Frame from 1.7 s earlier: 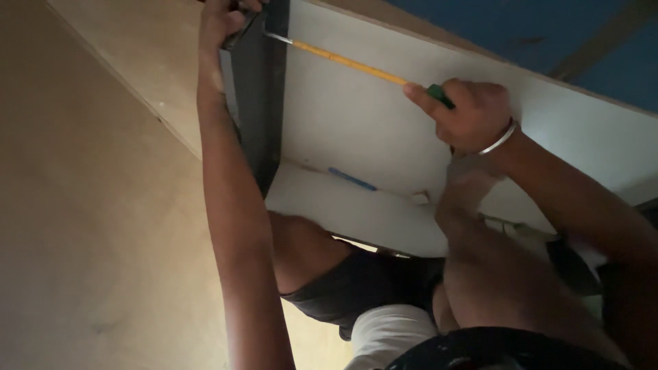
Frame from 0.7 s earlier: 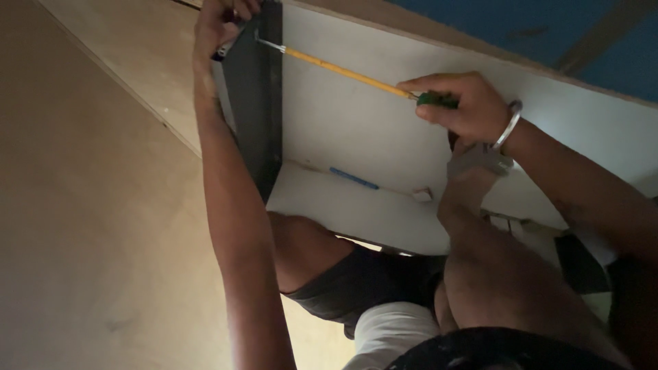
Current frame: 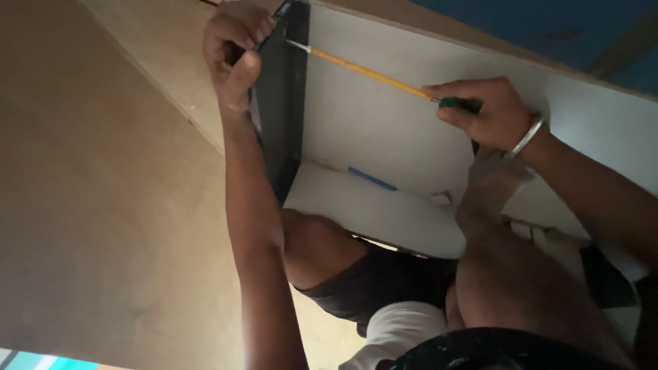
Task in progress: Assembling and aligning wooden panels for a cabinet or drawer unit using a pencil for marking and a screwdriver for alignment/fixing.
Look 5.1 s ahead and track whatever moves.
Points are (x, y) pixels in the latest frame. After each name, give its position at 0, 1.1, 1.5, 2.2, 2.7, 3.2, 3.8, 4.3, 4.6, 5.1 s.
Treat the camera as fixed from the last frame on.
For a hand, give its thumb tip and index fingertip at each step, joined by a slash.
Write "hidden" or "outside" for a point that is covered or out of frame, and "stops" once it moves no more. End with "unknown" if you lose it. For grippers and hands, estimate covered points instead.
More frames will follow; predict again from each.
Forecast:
long screwdriver with yellow shaft and green handle: (393, 82) (379, 87) (384, 88) (380, 83) (413, 67) (401, 91) (388, 21) outside outside outside
left hand: (254, 56)/(245, 40) (236, 56)/(233, 39) (274, 59)/(254, 49) (260, 60)/(243, 56) (252, 44)/(237, 36) (251, 53)/(237, 32) (244, 51)/(220, 34) (261, 52)/(250, 70) (261, 53)/(250, 72) (254, 65)/(233, 64)
right hand: (439, 115)/(428, 90) (437, 124)/(418, 100) (443, 128)/(425, 106) (430, 119)/(414, 103) (460, 115)/(451, 87) (444, 127)/(437, 102) (416, 83)/(410, 61) outside outside outside/(293, 11)

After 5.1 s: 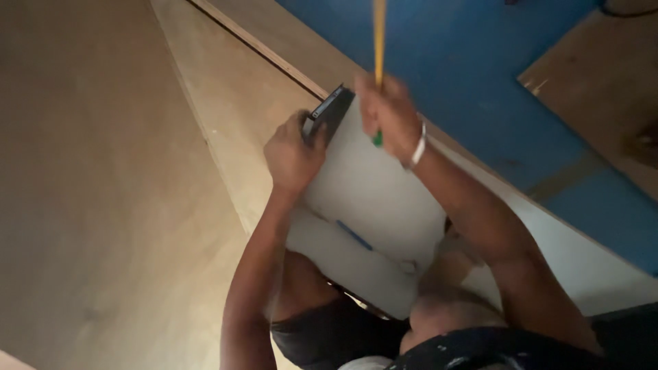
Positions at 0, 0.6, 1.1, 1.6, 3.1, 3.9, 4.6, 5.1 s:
long screwdriver with yellow shaft and green handle: (378, 58) (388, 156) (388, 163) (385, 163) (380, 158) (382, 153) (385, 154) (448, 120)
left hand: (319, 124)/(302, 115) (330, 120)/(332, 104) (320, 121)/(327, 113) (321, 121)/(338, 112) (293, 122)/(281, 119) (305, 104)/(282, 92) (303, 93)/(293, 86) (307, 105)/(301, 98)
right hand: (366, 79)/(371, 102) (420, 190)/(416, 165) (438, 206)/(422, 181) (427, 194)/(412, 179) (422, 200)/(411, 176) (430, 184)/(413, 167) (433, 191)/(421, 176) (440, 162)/(436, 153)

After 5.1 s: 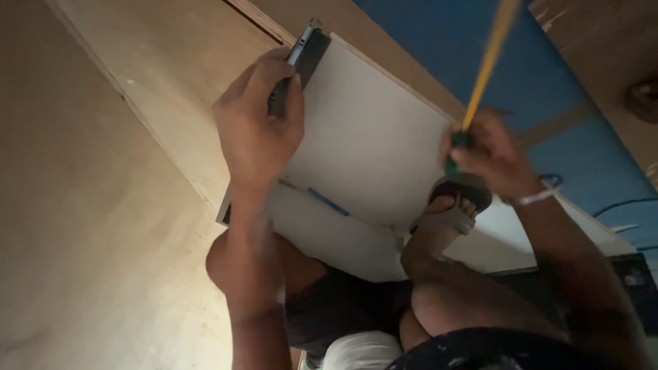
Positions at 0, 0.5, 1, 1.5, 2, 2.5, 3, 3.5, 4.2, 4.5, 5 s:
long screwdriver with yellow shaft and green handle: (477, 92) (431, 20) outside (367, 129) (316, 114) (316, 114) (316, 114) (346, 149) (359, 175) (410, 41) (442, 5)
left hand: (297, 75)/(290, 67) (289, 83)/(280, 70) (292, 80)/(272, 52) outside outside outside outside outside outside outside outside

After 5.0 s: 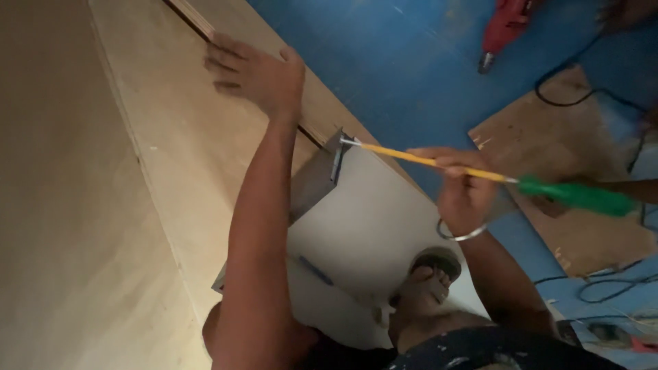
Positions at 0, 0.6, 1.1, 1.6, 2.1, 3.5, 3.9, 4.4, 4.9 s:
long screwdriver with yellow shaft and green handle: (483, 175) (464, 193) (447, 201) (453, 197) (490, 241) (497, 141) (457, 128) (425, 165) (361, 197)
left hand: (282, 50)/(211, 36) (281, 53)/(210, 41) (278, 55)/(211, 45) (279, 52)/(217, 47) (281, 54)/(215, 43) (284, 53)/(220, 42) (289, 42)/(222, 42) (291, 39)/(223, 38) (286, 38)/(237, 32)
right hand: (447, 166)/(435, 160) (435, 181)/(428, 172) (426, 191)/(419, 182) (427, 187)/(422, 176) (475, 239)/(465, 229) (507, 144)/(484, 146) (438, 138)/(431, 145) (417, 185)/(394, 179) (360, 220)/(341, 218)

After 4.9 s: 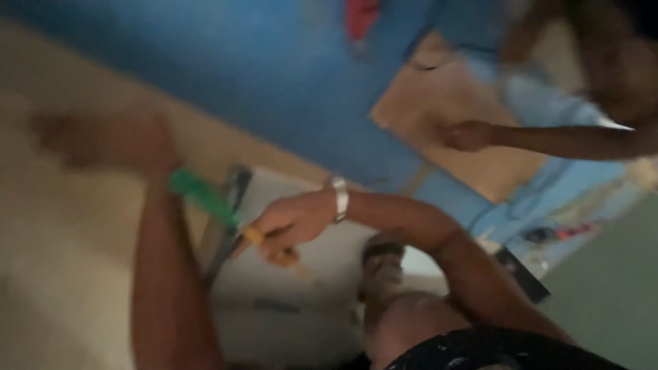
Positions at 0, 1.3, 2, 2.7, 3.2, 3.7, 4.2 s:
long screwdriver with yellow shaft and green handle: (252, 234) (347, 287) (352, 274) (356, 266) (364, 268) (359, 244) (233, 16)
left hand: (130, 101)/(60, 117) (119, 119)/(43, 130) (131, 108)/(32, 121) (129, 108)/(31, 114) (130, 102)/(32, 108) (96, 155)/(13, 158) (104, 242)/(73, 248)
right hand: (262, 256)/(247, 260) (337, 299)/(333, 287) (340, 298)/(335, 280) (344, 291)/(334, 276) (340, 289)/(334, 276) (326, 275)/(318, 266) (364, 263)/(367, 249)

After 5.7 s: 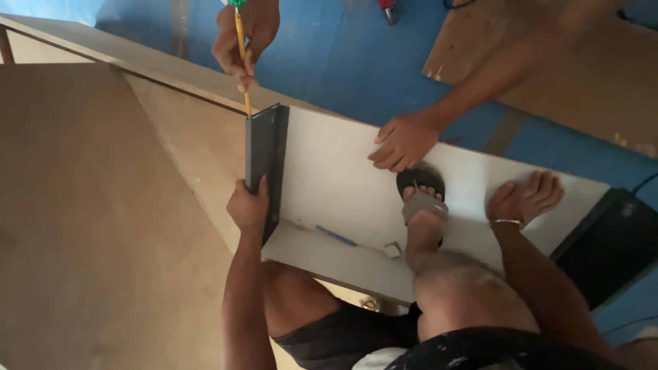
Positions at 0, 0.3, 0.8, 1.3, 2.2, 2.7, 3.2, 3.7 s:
left hand: (263, 178)/(247, 184) (261, 179)/(246, 187) (261, 181)/(244, 189) (264, 185)/(249, 193) (262, 189)/(246, 197) stops

